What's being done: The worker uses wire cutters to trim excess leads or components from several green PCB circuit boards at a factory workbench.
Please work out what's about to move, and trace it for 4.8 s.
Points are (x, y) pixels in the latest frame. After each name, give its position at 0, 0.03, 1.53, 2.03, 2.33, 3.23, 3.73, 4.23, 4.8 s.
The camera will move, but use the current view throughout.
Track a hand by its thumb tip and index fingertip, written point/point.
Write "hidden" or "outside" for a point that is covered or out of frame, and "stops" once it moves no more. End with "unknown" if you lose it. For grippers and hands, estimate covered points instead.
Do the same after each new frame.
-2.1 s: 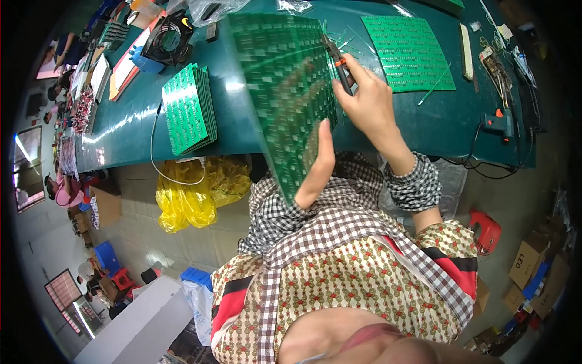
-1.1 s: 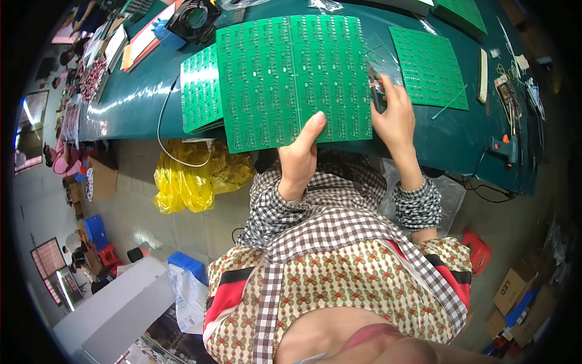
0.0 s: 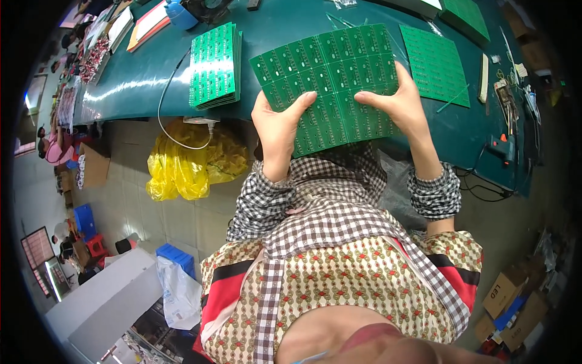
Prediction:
black and orange wire cutters: hidden hidden hidden hidden hidden (391, 85) (396, 97) (356, 124) (356, 124)
green circuit board half-panel: (364, 86) (364, 87) (390, 84) (391, 70) (355, 91) (299, 47) (288, 52) (277, 59) (276, 60)
green circuit board half-panel: (297, 96) (298, 96) (326, 120) (317, 91) (339, 98) stops
left hand: (312, 94)/(297, 82) (313, 93)/(297, 83) (326, 78)/(323, 77) (306, 59)/(292, 53) (293, 45)/(319, 62) (304, 87)/(289, 67) (308, 97)/(290, 65) (308, 92)/(286, 67) (308, 93)/(284, 68)
right hand: (360, 97)/(371, 64) (359, 97)/(371, 65) (390, 92)/(384, 69) (403, 72)/(399, 56) (367, 93)/(350, 60) (392, 105)/(404, 80) (414, 110)/(388, 89) (359, 153)/(352, 118) (357, 151)/(352, 117)

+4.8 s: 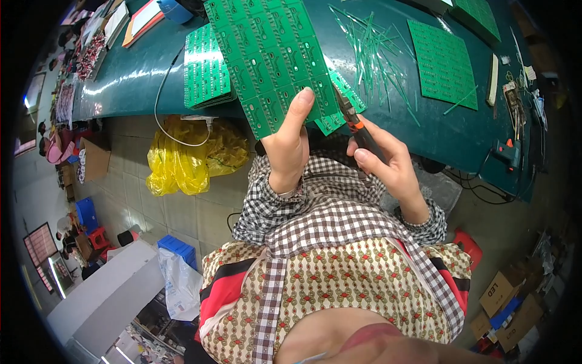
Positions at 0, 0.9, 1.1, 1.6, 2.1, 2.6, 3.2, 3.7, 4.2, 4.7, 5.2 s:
black and orange wire cutters: (356, 126) (353, 126) (354, 128) (361, 117) (356, 98) (361, 90) (364, 72) (364, 53) (360, 45) (348, 43) (358, 37)
green circuit board half-panel: (272, 60) (273, 60) (272, 60) (264, 59) (286, 60) (287, 56) (303, 63) (295, 60) (300, 60) (313, 56) (302, 53)
left hand: (306, 95)/(281, 68) (309, 94)/(283, 64) (306, 93)/(280, 66) (309, 90)/(285, 69) (317, 98)/(300, 73) (322, 93)/(305, 69) (330, 107)/(312, 74) (334, 111)/(307, 68) (331, 113)/(306, 71) (333, 107)/(309, 85) (329, 98)/(312, 70)
right hand: (357, 154)/(352, 117) (356, 154)/(350, 119) (353, 158)/(348, 122) (354, 143)/(360, 100) (355, 127)/(352, 93) (354, 117)/(360, 79) (361, 99)/(360, 70) (362, 79)/(358, 51) (359, 70)/(353, 42) (344, 69)/(355, 36) (354, 58)/(356, 33)

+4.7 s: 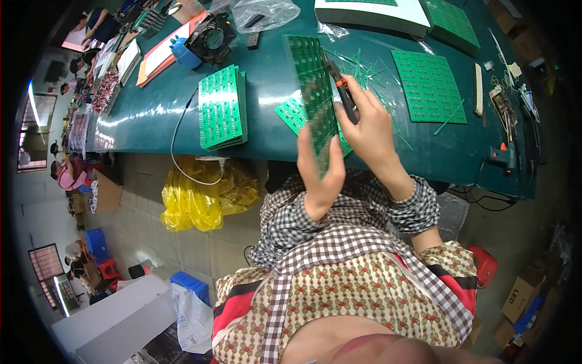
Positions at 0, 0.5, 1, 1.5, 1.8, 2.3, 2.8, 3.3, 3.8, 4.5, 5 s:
black and orange wire cutters: (341, 84) (348, 77) (350, 80) (350, 74) (361, 71) (355, 101) (355, 107) (364, 75) (391, 79) (371, 70) (351, 90)
green circuit board half-panel: (312, 98) (303, 96) (297, 99) (306, 101) (301, 94) (297, 95) (295, 97) (316, 99) (303, 97) (279, 97) (213, 108)
left hand: (333, 142)/(311, 124) (328, 134)/(313, 111) (323, 138)/(298, 109) (329, 140)/(305, 111) (326, 129)/(311, 113) (319, 128)/(301, 104) (321, 130)/(301, 107) (332, 135)/(317, 109) (317, 130)/(305, 108) (303, 132)/(292, 112) (222, 106)/(221, 97)
right hand: (339, 107)/(346, 77) (346, 96)/(347, 73) (348, 101)/(343, 80) (345, 96)/(340, 76) (352, 89)/(359, 70) (355, 122)/(350, 100) (351, 130)/(353, 104) (352, 91)/(352, 73) (378, 94)/(391, 77) (356, 90)/(358, 70) (349, 106)/(346, 85)

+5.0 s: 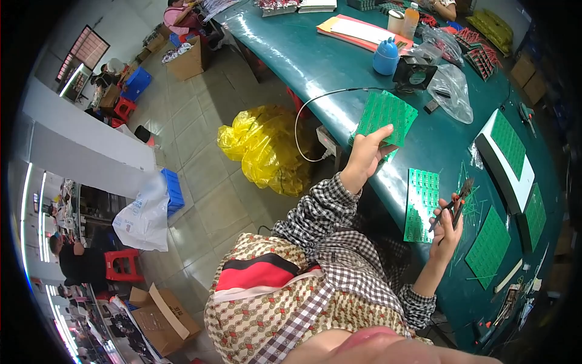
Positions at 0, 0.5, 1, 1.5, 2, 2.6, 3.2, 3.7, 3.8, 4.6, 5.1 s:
black and orange wire cutters: (455, 202) (457, 209) (455, 216) (442, 214) (452, 219) (425, 251) (422, 243) (433, 241) (432, 240) (446, 229) (445, 227)
green circuit board half-panel: (422, 205) (422, 205) (422, 205) (422, 205) (430, 198) (424, 187) (422, 186) (427, 195) (427, 195) (432, 206) (433, 205)
left hand: (389, 127)/(391, 120) (383, 138)/(391, 136) (377, 139)/(386, 144) (403, 202)/(399, 193) (424, 203)/(427, 197) (422, 198)/(424, 188) (423, 203)/(423, 193) (423, 212)/(424, 202) (423, 212)/(424, 202) (424, 224)/(428, 212) (427, 224)/(430, 214)
right hand: (447, 210)/(454, 196) (448, 217)/(453, 203) (446, 222)/(452, 212) (430, 225)/(446, 215) (434, 229)/(445, 216) (418, 264)/(423, 244) (413, 256)/(431, 240) (425, 254)/(431, 236) (423, 254)/(429, 238) (438, 243)/(443, 226) (437, 237)/(451, 225)

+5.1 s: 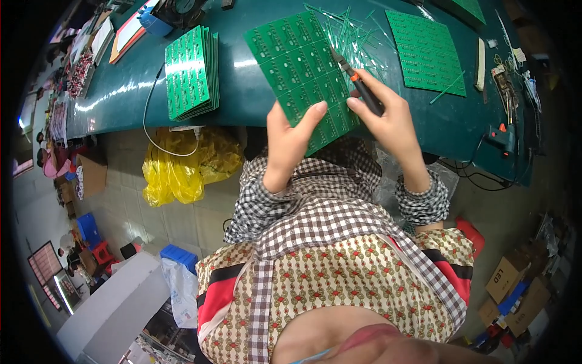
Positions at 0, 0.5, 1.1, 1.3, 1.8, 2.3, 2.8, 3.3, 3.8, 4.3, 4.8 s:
black and orange wire cutters: (356, 80) (359, 66) (352, 63) (350, 62) (356, 56) (357, 59) (358, 90) (363, 99) (376, 61) (363, 57) (381, 24)
green circuit board half-panel: (305, 81) (312, 88) (314, 84) (312, 84) (315, 88) (311, 83) (305, 81) (310, 78) (311, 83) (318, 86) (329, 96)
left hand: (322, 105)/(317, 89) (324, 117)/(321, 96) (329, 106)/(324, 91) (326, 106)/(321, 90) (327, 111)/(324, 94) (320, 104)/(317, 87) (316, 100)/(312, 85) (312, 99)/(314, 82) (318, 110)/(315, 91) (324, 114)/(320, 92) (329, 122)/(328, 101)
right hand: (356, 100)/(361, 71) (361, 88)/(352, 64) (348, 83)/(357, 58) (346, 84)/(355, 57) (351, 79)/(347, 60) (357, 76)/(353, 58) (357, 112)/(354, 88) (384, 113)/(349, 107) (371, 82)/(371, 59) (367, 75)/(356, 62) (364, 36)/(368, 20)

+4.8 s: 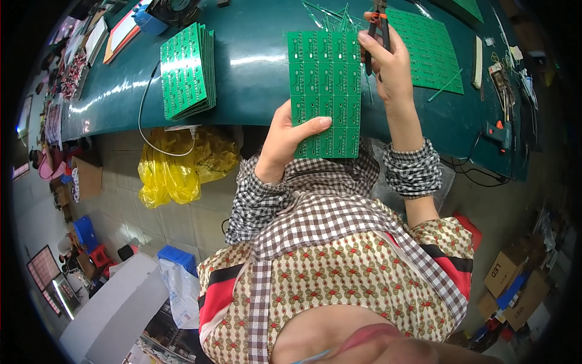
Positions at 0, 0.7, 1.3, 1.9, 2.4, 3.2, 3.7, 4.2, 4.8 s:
black and orange wire cutters: (378, 21) (353, 69) (316, 37) (407, 72) (451, 97) (444, 89) (458, 91) stops
green circuit board half-panel: (326, 93) (260, 67) (180, 52) (173, 77) stops
large green circuit board panel: (427, 49) (427, 49) (427, 49) (427, 49) (427, 49) (424, 41) (401, 21) (293, 58) (288, 55)
left hand: (327, 119)/(325, 98) (290, 90)/(289, 69) (179, 71)/(185, 55) (231, 62)/(247, 45) (347, 55)/(356, 49) (406, 34)/(396, 34) (374, 34)/(364, 18) (293, 94)/(287, 62) (287, 102)/(288, 74)
right hand: (361, 32)/(365, 16) (343, 99)/(342, 66) (315, 54)/(310, 33) (403, 86)/(399, 66) (450, 103)/(446, 82) (452, 96)/(445, 75) (461, 101)/(460, 76) (462, 94)/(457, 72) (457, 96)/(453, 73)

